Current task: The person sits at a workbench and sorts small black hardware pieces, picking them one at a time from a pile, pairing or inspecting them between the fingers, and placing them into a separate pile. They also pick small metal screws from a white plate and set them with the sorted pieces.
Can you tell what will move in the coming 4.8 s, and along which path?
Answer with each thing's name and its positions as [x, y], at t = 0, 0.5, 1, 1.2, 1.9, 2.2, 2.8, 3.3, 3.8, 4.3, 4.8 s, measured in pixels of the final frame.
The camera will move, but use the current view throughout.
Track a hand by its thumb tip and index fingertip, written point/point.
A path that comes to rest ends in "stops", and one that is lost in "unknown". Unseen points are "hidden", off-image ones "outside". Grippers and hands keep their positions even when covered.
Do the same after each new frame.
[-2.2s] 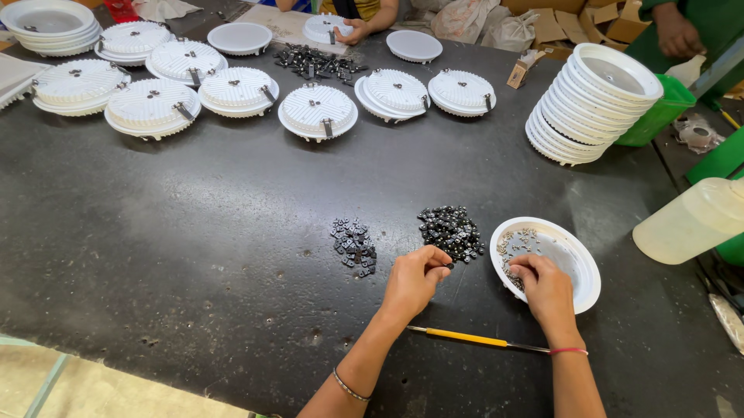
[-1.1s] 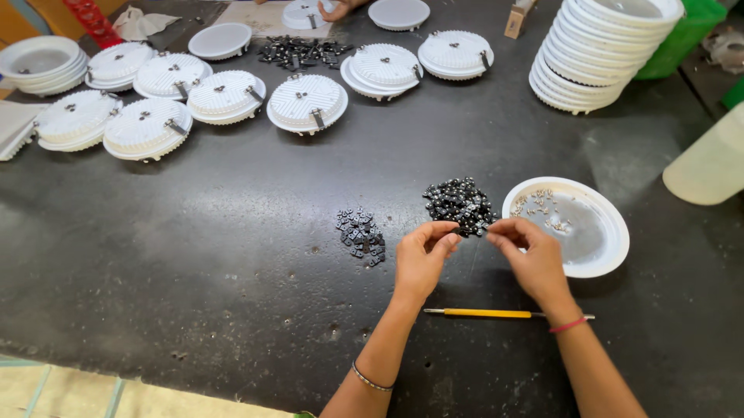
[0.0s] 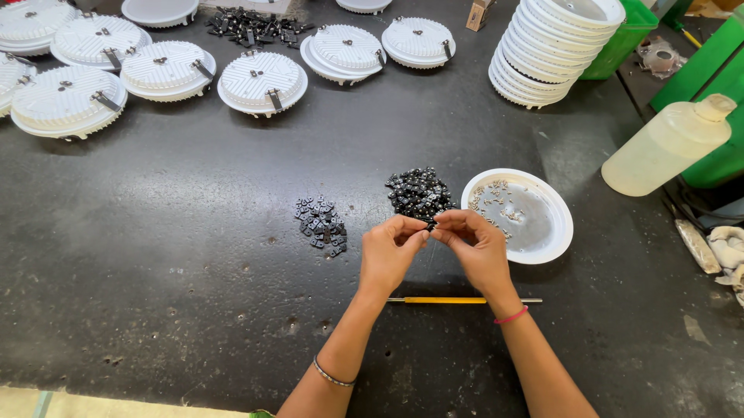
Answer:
small black plastic clip: [430, 226] [424, 222] [432, 227] [436, 230] [439, 225] [434, 214] [419, 226] [424, 225] [378, 215] [377, 216] [382, 219]
left hand: [424, 232]/[423, 227] [419, 228]/[419, 222] [424, 234]/[427, 225] [425, 235]/[431, 227] [435, 229]/[435, 221] [432, 220]/[428, 216] [421, 231]/[417, 224] [423, 230]/[420, 223] [396, 206]/[388, 204] [403, 213]/[393, 212] [406, 217]/[396, 216]
right hand: [438, 234]/[439, 220] [431, 227]/[435, 216] [439, 230]/[435, 220] [446, 231]/[439, 224] [451, 229]/[445, 219] [532, 222]/[533, 212] [521, 249]/[520, 241] [518, 241]/[519, 240] [510, 232]/[509, 232] [495, 245]/[496, 233] [479, 234]/[485, 231]

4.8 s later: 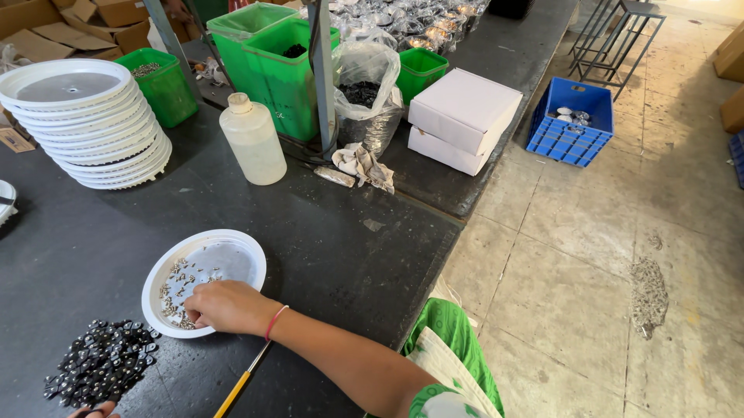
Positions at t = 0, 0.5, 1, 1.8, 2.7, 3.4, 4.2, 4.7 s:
small black plastic clip: [94, 410] [99, 409] [140, 376] [137, 383] [152, 380] [155, 378] hidden hidden
tiny silver screw: hidden hidden [171, 328] [152, 376] hidden hidden hidden hidden
left hand: [126, 373]/[116, 383] [112, 386]/[106, 384] [145, 385]/[132, 375] [137, 393]/[129, 390] [144, 396]/[138, 390] [151, 393]/[144, 388] [169, 405]/[149, 404] outside
right hand: [179, 330]/[182, 321] [181, 313]/[184, 309] [183, 326]/[176, 318] [160, 374]/[159, 366] [168, 369]/[157, 368] [168, 369]/[160, 365] [172, 387]/[170, 386] [160, 346]/[155, 341]

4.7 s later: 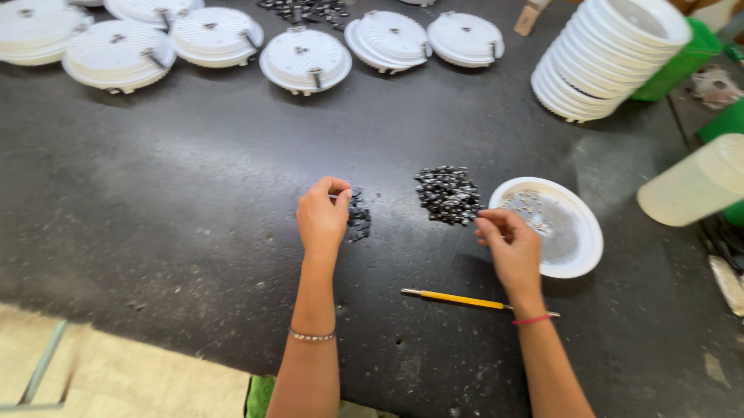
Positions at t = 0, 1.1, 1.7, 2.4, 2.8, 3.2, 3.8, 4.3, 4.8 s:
small black plastic clip: hidden hidden hidden hidden [445, 221] [449, 219] [456, 222] [460, 226] [461, 228]
tiny silver screw: hidden hidden hidden hidden hidden [500, 212] [463, 225] hidden hidden
left hand: [347, 191]/[343, 189] [349, 216]/[348, 215] [391, 215]/[391, 211] [438, 232]/[444, 226] [439, 225]/[442, 213] [446, 225]/[445, 217] [452, 226]/[449, 219] [459, 229]/[454, 225] [456, 231]/[454, 225]
right hand: [482, 221]/[481, 214] [548, 205]/[547, 215] [516, 233]/[517, 222] [506, 236]/[507, 230] [513, 232]/[514, 225] [502, 217]/[507, 213] [473, 225]/[473, 221] [469, 228]/[472, 224] [467, 227]/[470, 225]

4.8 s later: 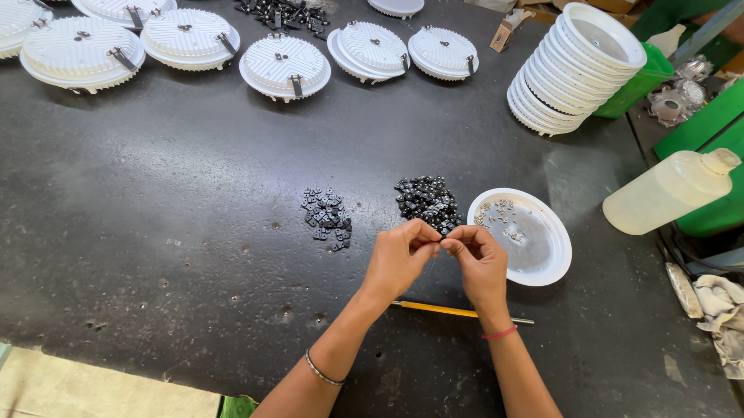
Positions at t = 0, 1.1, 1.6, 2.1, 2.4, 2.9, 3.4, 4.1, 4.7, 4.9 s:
small black plastic clip: [442, 240] [444, 235] [420, 222] [430, 228] [432, 227] [434, 226] [438, 232] [442, 240] [442, 243] [432, 254]
left hand: [437, 244]/[435, 238] [441, 242]/[440, 234] [416, 223]/[412, 219] [428, 232]/[431, 222] [428, 233]/[430, 223] [429, 232]/[430, 223] [434, 237]/[434, 231] [438, 246]/[437, 239] [437, 250]/[435, 244] [426, 258]/[424, 251]
right hand: [447, 240]/[450, 238] [472, 232]/[466, 225] [501, 264]/[502, 242] [486, 247]/[487, 241] [489, 244]/[491, 239] [493, 239]/[494, 235] [453, 239]/[455, 234] [449, 245]/[448, 235] [448, 247]/[447, 240] [442, 254]/[440, 248]

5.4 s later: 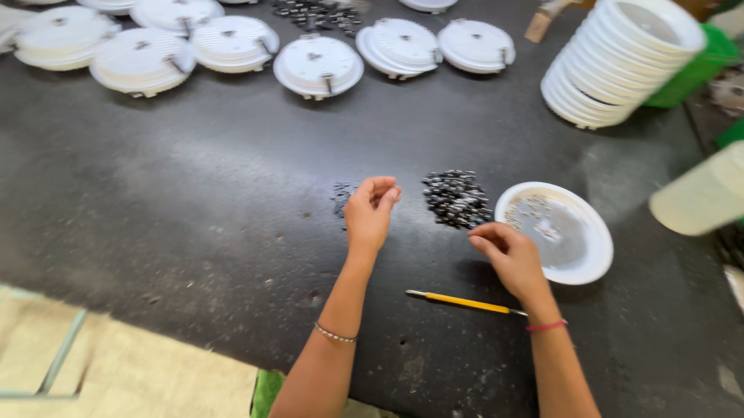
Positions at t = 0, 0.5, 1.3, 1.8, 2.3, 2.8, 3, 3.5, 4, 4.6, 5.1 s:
small black plastic clip: hidden hidden hidden hidden [457, 233] [445, 213] [441, 210] [467, 223] [471, 228] [472, 233] [463, 226]
tiny silver screw: hidden hidden hidden hidden hidden hidden [510, 220] [478, 226] [474, 229] [469, 227] [464, 226]
left hand: [393, 189]/[392, 181] [347, 197]/[345, 195] [364, 217]/[356, 214] [405, 207]/[395, 206] [451, 234]/[454, 229] [440, 218]/[443, 207] [436, 214]/[440, 203] [462, 228]/[460, 225] [468, 234]/[466, 228] [463, 236]/[467, 228] [459, 233]/[456, 226]
right hand: [476, 240]/[475, 237] [508, 216]/[511, 201] [524, 232]/[526, 220] [514, 243]/[508, 227] [514, 241]/[515, 235] [519, 233]/[521, 228] [515, 224]/[517, 219] [486, 229]/[487, 222] [479, 232]/[482, 228] [481, 236]/[480, 229] [505, 228]/[504, 212]

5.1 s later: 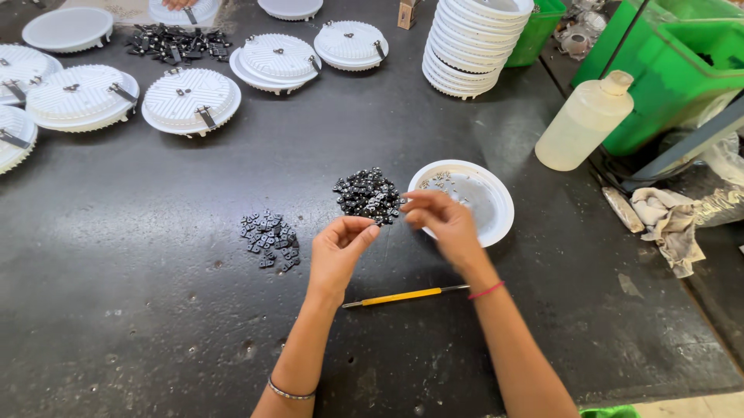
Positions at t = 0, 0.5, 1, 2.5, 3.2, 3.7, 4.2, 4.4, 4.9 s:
small black plastic clip: [377, 223] [360, 215] [366, 215] [372, 215] stops
tiny silver screw: [378, 223] [361, 214] hidden hidden hidden hidden hidden hidden hidden
left hand: [374, 231]/[370, 225] [357, 220]/[358, 212] [364, 221]/[365, 214] [375, 223]/[373, 216] stops
right hand: [414, 213]/[409, 199] [430, 215]/[429, 209] [434, 223]/[426, 215] [440, 213]/[443, 208] [444, 227]/[437, 212] [438, 222]/[434, 216] [439, 225]/[432, 218] [439, 222]/[435, 216] [437, 219]/[439, 213]

